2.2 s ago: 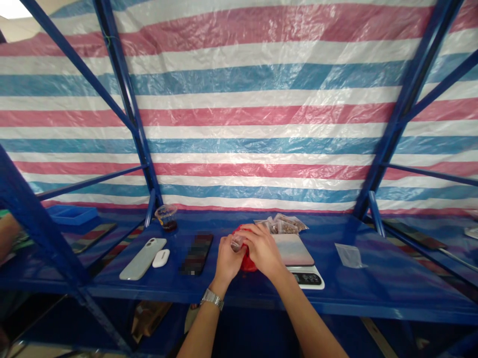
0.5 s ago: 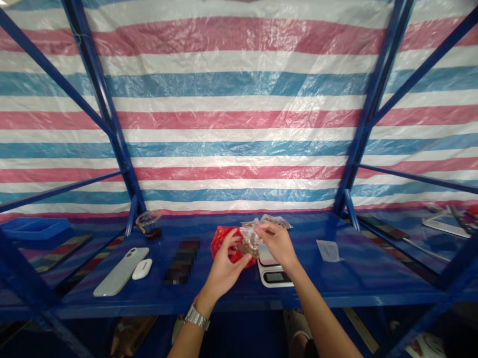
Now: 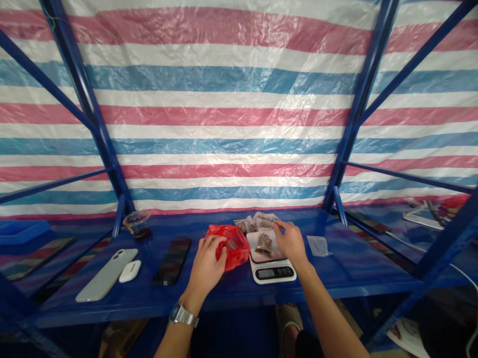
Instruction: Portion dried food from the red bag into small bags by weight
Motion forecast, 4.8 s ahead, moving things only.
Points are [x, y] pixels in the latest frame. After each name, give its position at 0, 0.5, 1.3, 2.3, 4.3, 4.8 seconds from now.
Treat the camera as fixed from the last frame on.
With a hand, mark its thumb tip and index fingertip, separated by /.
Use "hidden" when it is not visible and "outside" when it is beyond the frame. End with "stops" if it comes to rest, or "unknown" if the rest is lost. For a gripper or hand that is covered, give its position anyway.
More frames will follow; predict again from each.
small clear zip bag of dried food: [264, 243] [265, 242] [265, 242] [255, 232] hidden [214, 249]
red plastic bag: [227, 247] [219, 249] [221, 248] [215, 249] stops
left hand: [224, 247]/[230, 241] [216, 249]/[216, 246] [207, 246]/[206, 245] [237, 250]/[237, 241] unknown
right hand: [273, 225]/[270, 225] [244, 259]/[235, 266] [284, 227]/[277, 226] [258, 225]/[259, 217] [185, 251]/[182, 250] [218, 228]/[212, 225]

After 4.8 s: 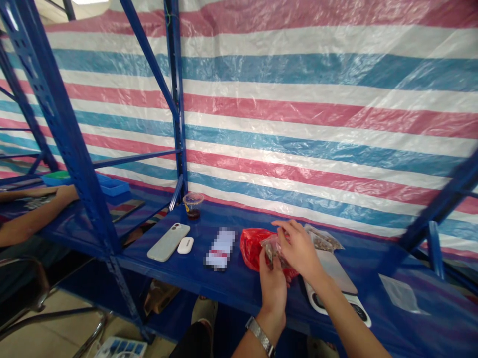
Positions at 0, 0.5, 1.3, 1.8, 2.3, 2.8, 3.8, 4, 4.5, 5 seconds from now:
small clear zip bag of dried food: [272, 251] [291, 243] [297, 247] [327, 262] [333, 262] [333, 262] [302, 246] [282, 254] [270, 256] [273, 260]
left hand: [277, 248]/[270, 245] [287, 256]/[280, 235] [293, 253]/[289, 236] [299, 256]/[294, 241] [301, 258]/[301, 253] [304, 266]/[312, 265] [292, 254]/[284, 243] [280, 252]/[277, 246] [273, 258]/[278, 257] [274, 258]/[281, 253]
right hand: [277, 228]/[268, 223] [295, 241]/[286, 244] [303, 244]/[296, 243] [332, 249]/[328, 254] [346, 251]/[340, 253] [341, 253]/[335, 257] [312, 237]/[305, 236] [285, 240]/[281, 236] [272, 242]/[266, 243] [276, 243]/[269, 243]

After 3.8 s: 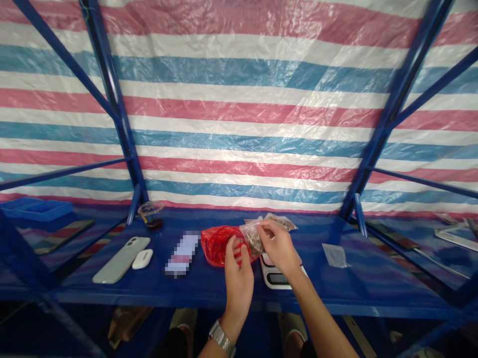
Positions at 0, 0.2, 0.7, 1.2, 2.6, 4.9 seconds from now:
small clear zip bag of dried food: [252, 237] [239, 247] [231, 251] [235, 255] [281, 254] [218, 244]
left hand: [243, 245]/[239, 237] [236, 246]/[236, 241] [232, 253]/[235, 251] [232, 253]/[239, 247] [247, 252]/[247, 236] [223, 246]/[223, 242]
right hand: [259, 227]/[256, 226] [239, 234]/[236, 231] [231, 238]/[226, 240] [234, 239]/[229, 239] [297, 234]/[293, 237] [237, 247]/[229, 242]

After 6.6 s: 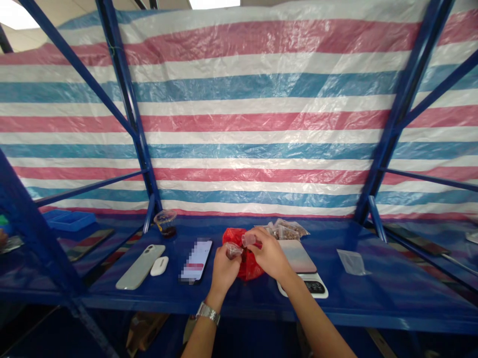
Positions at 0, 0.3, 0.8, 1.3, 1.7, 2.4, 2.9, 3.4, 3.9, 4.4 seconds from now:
small clear zip bag of dried food: [233, 251] [232, 252] [232, 247] [236, 250] [238, 252] [225, 245] [246, 250] [288, 253] stops
right hand: [252, 245]/[244, 239] [261, 255]/[250, 246] [254, 254]/[246, 247] [254, 244]/[246, 236] [252, 246]/[237, 245] [247, 242]/[243, 236] [252, 240]/[251, 240] [294, 239]/[292, 235] [320, 241]/[314, 240] [316, 240]/[309, 239]

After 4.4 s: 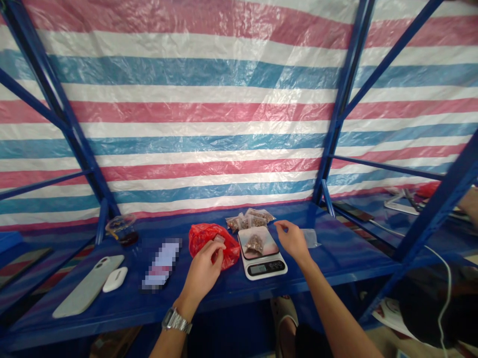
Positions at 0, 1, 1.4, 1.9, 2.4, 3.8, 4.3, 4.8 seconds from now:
small clear zip bag of dried food: [255, 244] [255, 244] [255, 240] [226, 250] [218, 249] [215, 232] [248, 237] [248, 234]
left hand: [221, 250]/[227, 251] [248, 299]/[260, 303] [249, 265]/[255, 264] [220, 245]/[225, 245] [216, 248]/[224, 251] [218, 243]/[215, 234] [229, 251]/[226, 237] [236, 246]/[243, 245]
right hand: [279, 225]/[274, 225] [266, 229]/[264, 226] [264, 228]/[264, 230] [221, 231]/[224, 227] [214, 234]/[216, 231] [226, 230]/[228, 227] [261, 228]/[263, 227] [270, 222]/[270, 224]

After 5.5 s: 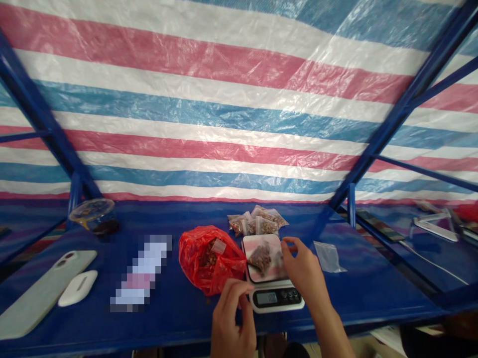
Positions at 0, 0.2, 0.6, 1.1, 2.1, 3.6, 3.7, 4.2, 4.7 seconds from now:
small clear zip bag of dried food: [262, 258] [262, 258] [262, 258] [242, 262] [227, 272] [229, 273] [229, 273] [282, 232] [278, 230]
left hand: [246, 292]/[255, 294] [241, 294]/[252, 296] [238, 290]/[250, 295] [231, 271]/[229, 252] [225, 261]/[227, 255] [224, 265]/[224, 263] [224, 266]/[225, 266] [191, 257]/[189, 246] [194, 251]/[180, 233]
right hand: [284, 242]/[282, 242] [283, 241]/[283, 241] [277, 241]/[278, 240] [251, 252]/[253, 245] [236, 254]/[239, 242] [224, 262]/[228, 241] [223, 263]/[227, 244] [283, 221]/[291, 218] [213, 303]/[195, 276]

